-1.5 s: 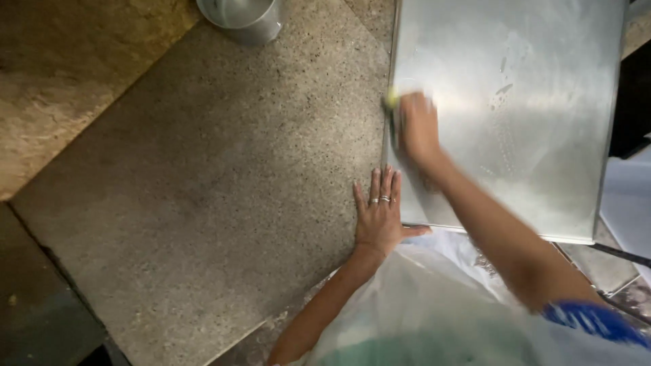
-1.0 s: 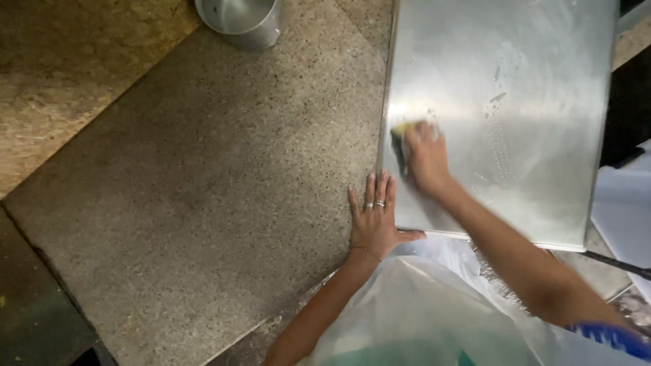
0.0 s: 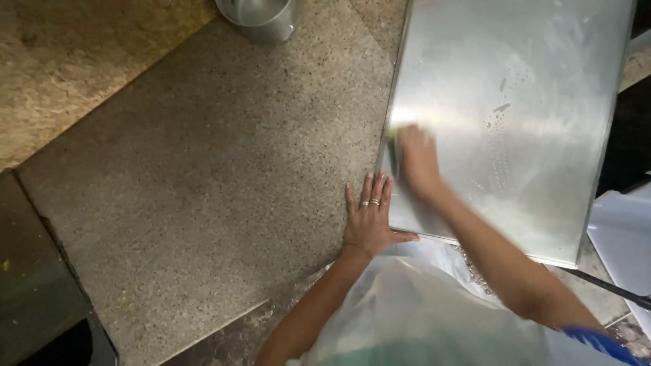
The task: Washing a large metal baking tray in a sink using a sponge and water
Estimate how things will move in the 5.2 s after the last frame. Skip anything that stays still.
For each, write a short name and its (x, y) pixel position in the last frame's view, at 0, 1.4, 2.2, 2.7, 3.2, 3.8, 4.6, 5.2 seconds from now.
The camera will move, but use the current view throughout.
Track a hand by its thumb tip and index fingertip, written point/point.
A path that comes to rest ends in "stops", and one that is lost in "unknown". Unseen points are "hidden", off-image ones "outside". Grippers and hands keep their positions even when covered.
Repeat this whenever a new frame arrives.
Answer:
large metal baking tray: (506, 110) (507, 106) (501, 115) (501, 96) (501, 96) (498, 106) (494, 138) (493, 126)
yellow and green sponge: (397, 136) (402, 89) (416, 124) (408, 106) (408, 149) (402, 117) (424, 157) (428, 177)
right hand: (400, 145)/(401, 137) (402, 114)/(403, 100) (425, 144)/(424, 116) (417, 119)/(415, 114) (414, 160)/(411, 150) (415, 131)/(409, 122) (434, 173)/(430, 165) (438, 193)/(433, 183)

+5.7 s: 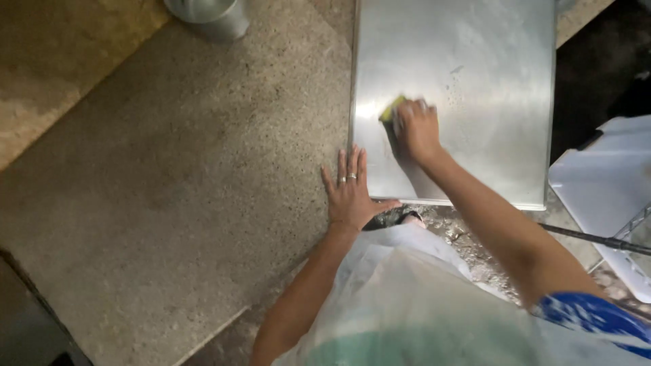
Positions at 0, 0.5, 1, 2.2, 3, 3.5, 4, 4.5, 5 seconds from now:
large metal baking tray: (454, 81) (455, 78) (451, 77) (453, 81) (454, 79) (452, 76) (461, 72) (456, 71) (425, 64)
yellow and green sponge: (396, 112) (396, 105) (387, 154) (383, 151) (381, 140) (392, 98) (440, 79) (526, 80) outside
left hand: (401, 205)/(363, 150) (400, 203)/(362, 149) (401, 203)/(364, 148) (396, 201)/(363, 146) (397, 198)/(362, 148) (400, 198)/(362, 147) (405, 201)/(366, 146) (449, 207)/(443, 208) (429, 212)/(421, 210)
right hand: (400, 128)/(396, 119) (401, 123)/(394, 115) (392, 158)/(386, 151) (395, 154)/(395, 145) (387, 146)/(392, 135) (397, 102)/(398, 98) (449, 84)/(452, 71) (530, 64)/(539, 53) outside

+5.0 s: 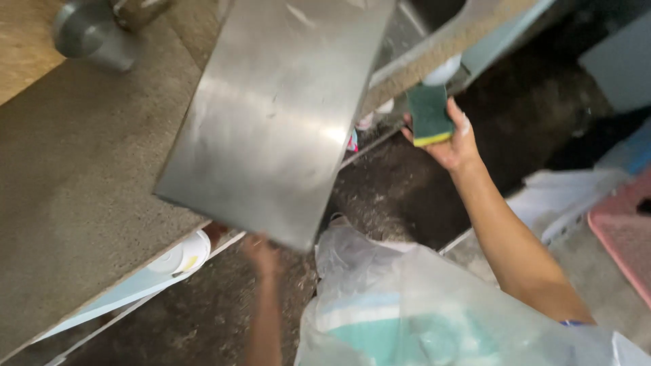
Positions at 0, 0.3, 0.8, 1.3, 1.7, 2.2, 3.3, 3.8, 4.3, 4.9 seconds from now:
large metal baking tray: (285, 107) (246, 141) (248, 99) (278, 57) (296, 38) (293, 32) (275, 26) (275, 26) (275, 26) (287, 21)
yellow and green sponge: (430, 114) (423, 100) (419, 4) (417, 12) stops
left hand: (261, 235)/(259, 233) (198, 262)/(188, 256) (168, 197)/(165, 197) (188, 116)/(179, 125) (201, 90)/(194, 98) (197, 81)/(190, 90) outside outside outside (220, 47)/(219, 52)
right hand: (450, 100)/(422, 99) (429, 91)/(426, 84) outside outside outside outside outside outside outside outside

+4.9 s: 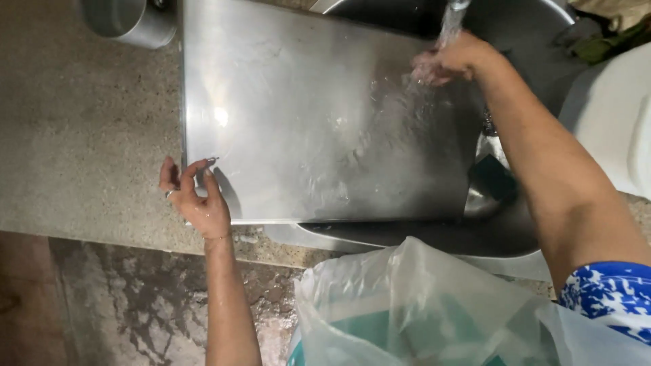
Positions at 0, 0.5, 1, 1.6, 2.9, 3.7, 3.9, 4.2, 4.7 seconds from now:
large metal baking tray: (331, 120) (326, 121) (331, 121) (315, 127) (154, 21) (276, 132) (333, 124) (323, 140) (331, 126)
left hand: (204, 168)/(206, 160) (207, 164)/(176, 153) (210, 164)/(184, 157) (184, 153)/(162, 153) outside (74, 72)/(90, 84) (157, 110)/(135, 93) (215, 161)/(189, 139) (216, 162)/(176, 147)
right hand: (426, 61)/(427, 60) (430, 15)/(415, 20) (467, 68)/(468, 71) (449, 129)/(465, 128) (472, 165)/(423, 144) (396, 176)/(402, 169) (405, 154)/(406, 154) (438, 64)/(426, 74) (414, 35)/(409, 15)

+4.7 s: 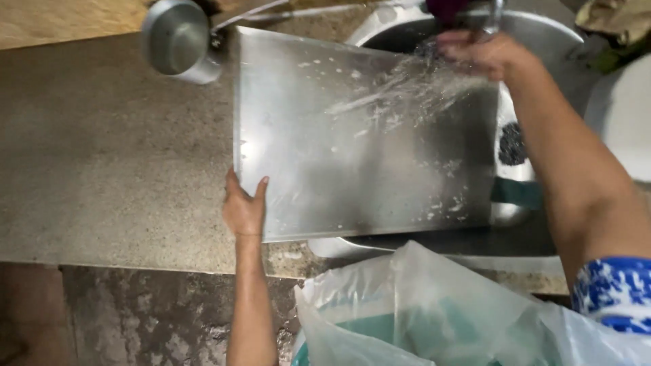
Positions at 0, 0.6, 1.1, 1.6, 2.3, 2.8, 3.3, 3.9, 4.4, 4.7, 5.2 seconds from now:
large metal baking tray: (366, 142) (366, 137) (365, 140) (369, 136) (363, 136) (363, 146) (363, 147) (384, 139) (393, 157) (374, 168) (374, 205)
left hand: (266, 179)/(229, 168) (267, 175)/(232, 167) (266, 173)/(231, 166) (266, 178)/(237, 167) (263, 174)/(232, 168) (264, 169)/(235, 174) (261, 170)/(233, 186) (247, 191)/(223, 197) (243, 190)/(236, 200) (220, 187)/(213, 194) (229, 152)/(220, 160)
right hand: (447, 54)/(439, 38) (448, 61)/(445, 56) (429, 131)/(415, 135) (460, 149)/(452, 135) (424, 153)/(447, 132) (418, 119)/(418, 121) (483, 148)/(506, 147) (541, 112)/(559, 103) (543, 131)/(561, 109) (526, 172)/(542, 154) (519, 267)/(533, 253)

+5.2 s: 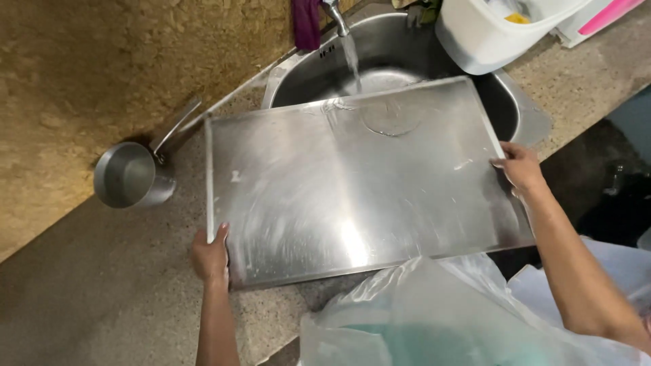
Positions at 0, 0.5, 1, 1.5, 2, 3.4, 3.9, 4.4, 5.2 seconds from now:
large metal baking tray: (361, 188) (428, 156) (447, 153) (443, 147) (435, 131) (426, 126) (428, 145) (429, 151) (430, 146)
left hand: (224, 224)/(219, 238) (292, 135)/(287, 145) (312, 107)/(310, 118) (313, 100)/(311, 108) (336, 111)/(317, 87) (325, 138)/(303, 126) (389, 201)/(379, 188) (298, 131)/(282, 133) (377, 110)/(361, 91)
right hand: (493, 160)/(495, 146) (576, 187)/(588, 175) (560, 206)/(601, 199) (418, 106)/(435, 82) (438, 98)/(449, 75) (396, 128)/(396, 112) (437, 166)/(440, 152) (423, 167)/(424, 147) (466, 168)/(470, 153)

